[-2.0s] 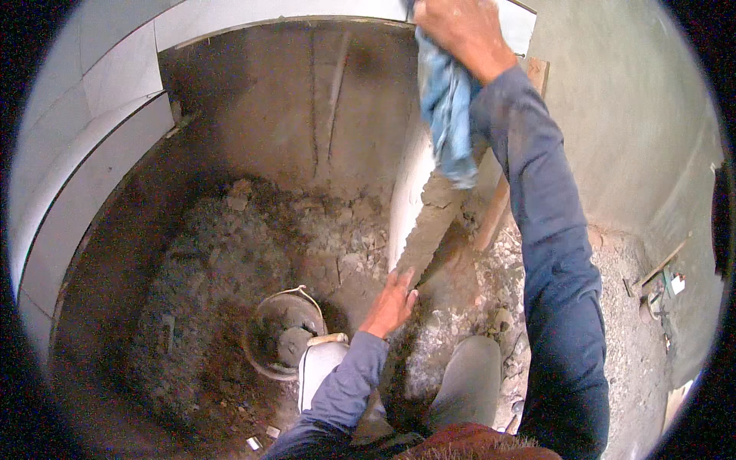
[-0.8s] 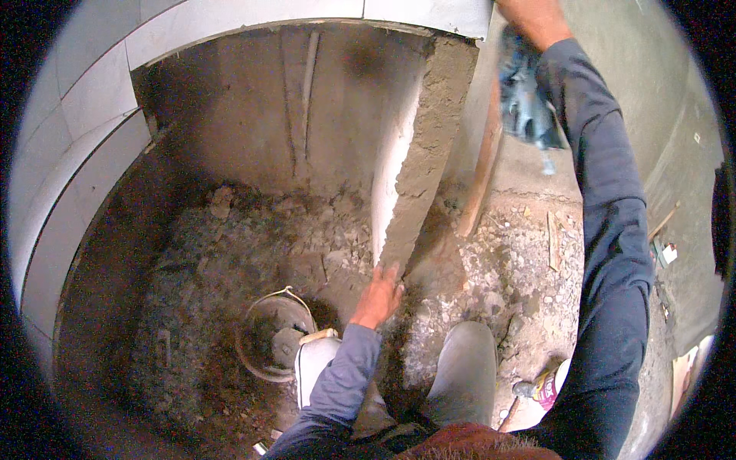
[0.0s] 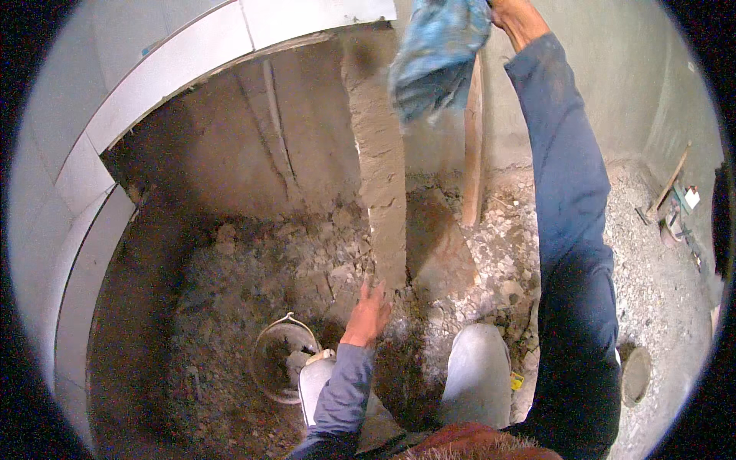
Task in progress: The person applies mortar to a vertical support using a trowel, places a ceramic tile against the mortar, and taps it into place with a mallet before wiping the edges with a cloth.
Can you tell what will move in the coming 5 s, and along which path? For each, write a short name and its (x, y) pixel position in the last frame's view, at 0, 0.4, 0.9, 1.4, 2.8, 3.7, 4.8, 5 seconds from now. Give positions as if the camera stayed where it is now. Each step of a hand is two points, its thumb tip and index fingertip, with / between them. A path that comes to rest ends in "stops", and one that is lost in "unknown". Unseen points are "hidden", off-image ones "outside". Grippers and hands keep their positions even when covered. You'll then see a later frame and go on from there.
blue cloth rag: (438, 58) (542, 107) (452, 145) (479, 228) (411, 294) (456, 341) stops
left hand: (387, 307)/(381, 284) (385, 338)/(397, 320) (403, 351)/(415, 333) (406, 348)/(415, 336) (410, 302)/(417, 286) (290, 37)/outside (264, 56)/outside (262, 54)/outside
right hand: outside (464, 54)/(460, 31) (424, 104)/(411, 88) (496, 186)/(491, 167) (422, 283)/(422, 266) (443, 331)/(438, 318) stops

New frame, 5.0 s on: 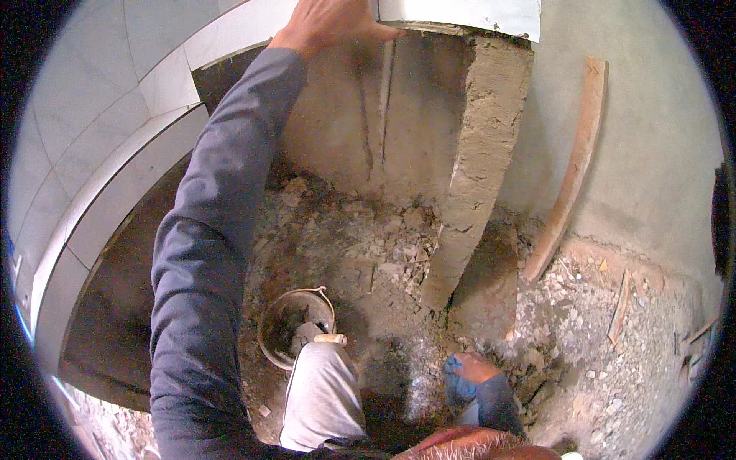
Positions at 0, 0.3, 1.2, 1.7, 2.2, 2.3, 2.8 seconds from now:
blue cloth rag: (459, 382) (452, 381) (450, 385) (447, 383) (431, 385) stops
left hand: (389, 29)/outside (391, 29)/outside (409, 35)/outside (415, 34)/outside stops
right hand: (453, 370)/(456, 358) (446, 374)/(445, 364) (444, 377)/(442, 365) (437, 375)/(436, 360) (537, 79)/(553, 70) (527, 50)/(543, 43) (525, 39)/(527, 38)

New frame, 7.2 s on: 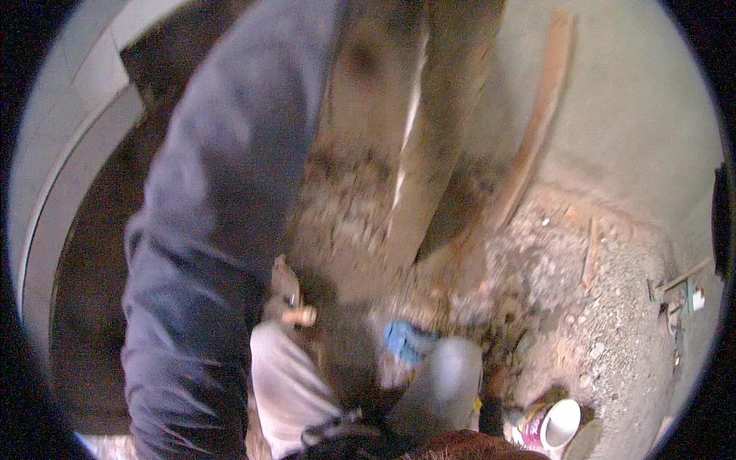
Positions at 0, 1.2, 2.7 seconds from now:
tile nippers with black and orange handles: hidden (521, 11) (626, 38)
right hand: (492, 332)/(496, 324) (506, 34)/(537, 20) (585, 34)/(582, 15)

